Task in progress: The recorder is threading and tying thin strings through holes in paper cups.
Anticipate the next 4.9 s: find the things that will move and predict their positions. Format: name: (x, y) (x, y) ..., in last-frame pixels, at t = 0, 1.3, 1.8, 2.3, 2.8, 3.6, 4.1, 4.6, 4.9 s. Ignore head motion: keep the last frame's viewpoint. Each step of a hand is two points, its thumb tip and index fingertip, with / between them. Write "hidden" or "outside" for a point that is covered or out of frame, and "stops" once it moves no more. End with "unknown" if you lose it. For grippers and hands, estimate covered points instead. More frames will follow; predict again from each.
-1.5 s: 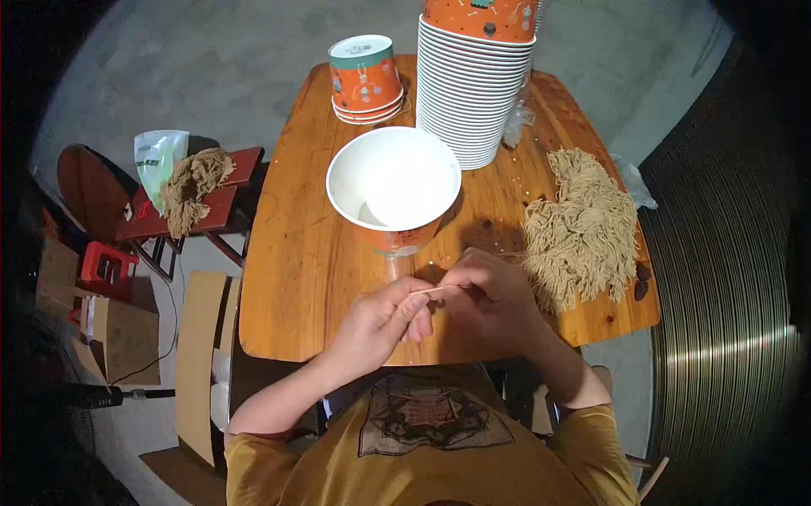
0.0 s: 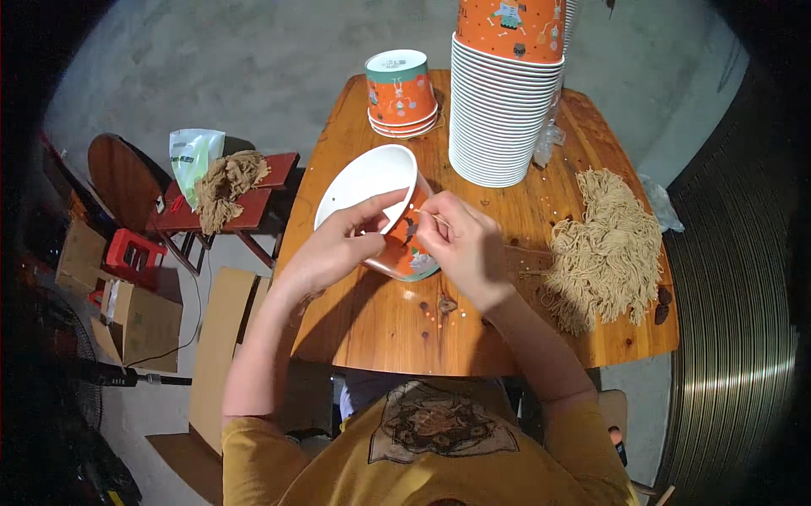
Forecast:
orange paper cup with white interior: (378, 213) (388, 218) (387, 213) (399, 211) (400, 210) (372, 212) (379, 219) (391, 220) (391, 220)
thin beige string: (431, 215) (429, 208) (435, 195) (447, 206) (445, 208) (397, 205) (425, 211) (456, 217) (460, 214)
left hand: (374, 248)/(402, 200) (411, 195)/(402, 199) (439, 219)/(438, 215) (448, 225)/(454, 209) (439, 204)/(436, 210) (407, 217)/(408, 218) (427, 209)/(430, 209) (447, 225)/(448, 221) (451, 223)/(452, 223)
right hand: (425, 219)/(434, 217) (458, 212)/(462, 205) (439, 203)/(431, 210) (449, 206)/(445, 203) (451, 207)/(446, 203) (398, 205)/(405, 210) (413, 192)/(405, 193) (459, 193)/(450, 186) (476, 207)/(471, 205)

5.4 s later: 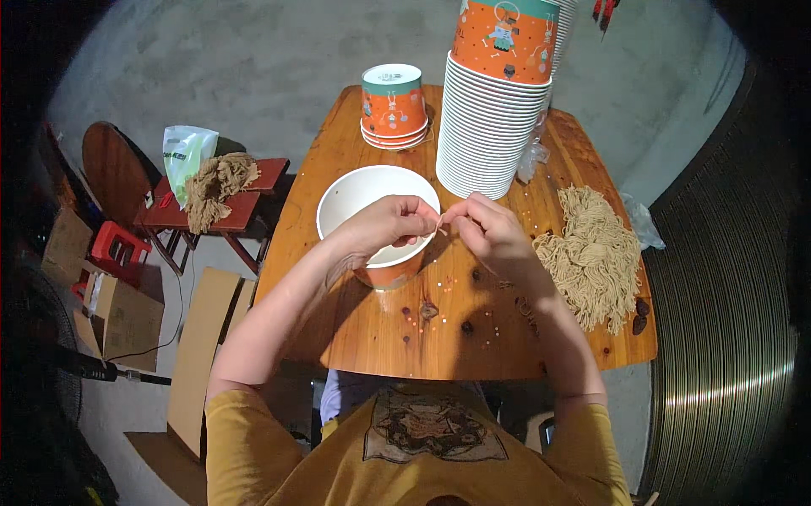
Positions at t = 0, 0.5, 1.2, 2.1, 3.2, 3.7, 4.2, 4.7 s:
left hand: (433, 228)/(436, 228) (429, 230)/(435, 225) (426, 229)/(426, 220) (425, 232)/(424, 212) (419, 233)/(415, 233) (420, 232)/(415, 227) (424, 229)/(419, 222) (425, 234)/(424, 208)
right hand: (457, 218)/(454, 216) (440, 239)/(447, 234) (425, 245)/(433, 237) (438, 235)/(446, 233) (432, 236)/(442, 235) (436, 235)/(445, 232) stops

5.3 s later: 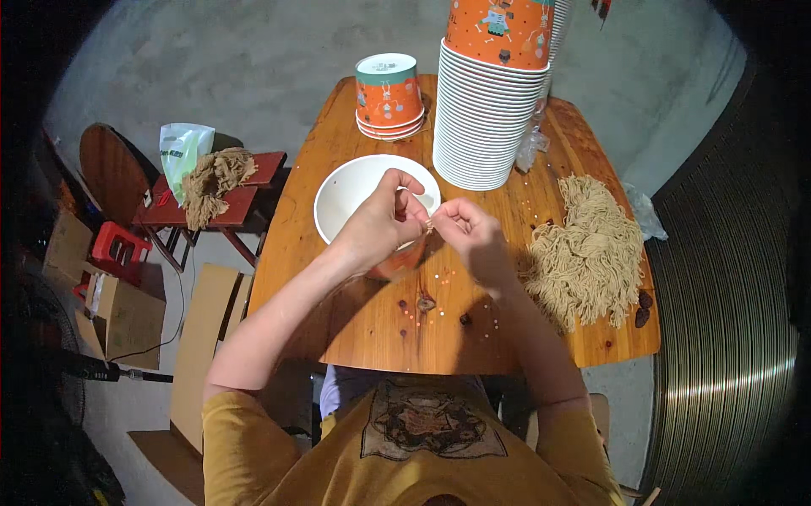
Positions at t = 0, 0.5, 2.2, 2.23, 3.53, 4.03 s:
left hand: (421, 225)/(418, 195) (423, 225)/(417, 197) (418, 228)/(414, 225) stops

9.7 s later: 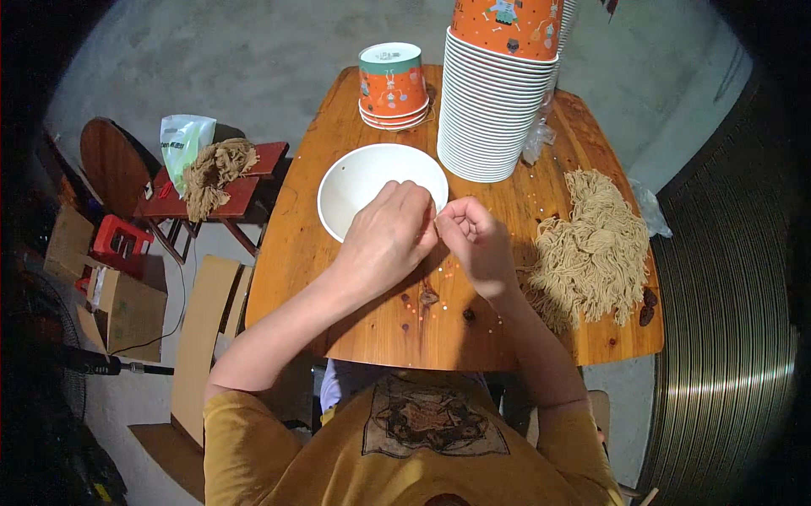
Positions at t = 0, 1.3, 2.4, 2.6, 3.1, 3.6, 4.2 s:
thin beige string: (436, 219) (436, 214) (443, 217) (440, 216) (443, 210) (444, 199) (448, 192)
left hand: (426, 225)/(419, 215) (425, 221)/(420, 213) (428, 223)/(425, 218) (430, 220)/(426, 215) (421, 209)/(422, 204) (432, 195)/(432, 194) (447, 205)/(445, 210)
right hand: (441, 221)/(442, 222) (441, 219)/(440, 218) (460, 206)/(456, 203) (447, 217)/(451, 215) (461, 209)/(459, 212) (455, 188)/(448, 186) (455, 162)/(447, 157)

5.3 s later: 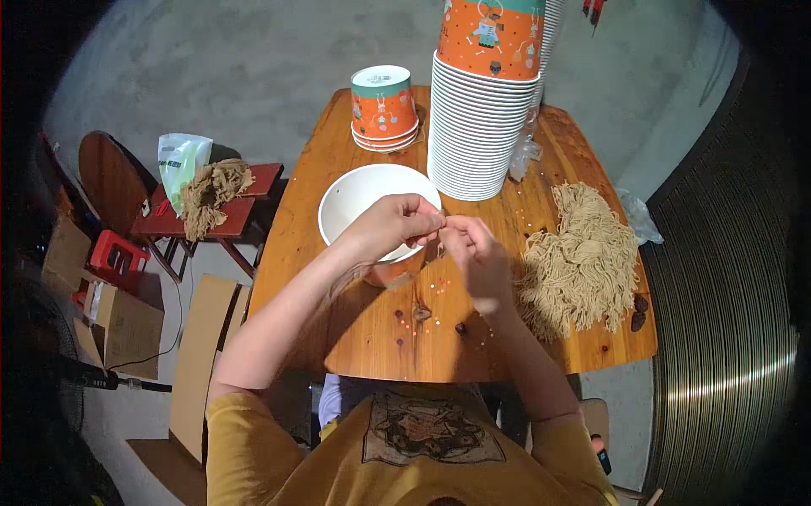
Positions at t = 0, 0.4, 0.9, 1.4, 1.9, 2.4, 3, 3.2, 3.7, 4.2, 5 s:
thin beige string: (442, 228) (444, 233) (445, 224) (443, 223) (446, 225) (442, 237) (431, 242) (434, 228) (438, 234) (434, 234) (432, 238)
left hand: (440, 221)/(438, 226) (441, 224)/(439, 228) (444, 222)/(440, 229) (443, 222)/(441, 227) (444, 224)/(444, 228) (443, 226)/(441, 227) (434, 236)/(436, 227) (431, 238)/(432, 223) (429, 241)/(436, 220) stops
right hand: (450, 230)/(449, 228) (454, 236)/(454, 241) (441, 239)/(442, 233) (441, 241)/(443, 232) (451, 227)/(449, 231) (445, 242)/(440, 255) (439, 238)/(444, 228) (445, 231)/(450, 224) (448, 231)/(452, 231) (443, 234)/(443, 233) (438, 238)/(440, 237)

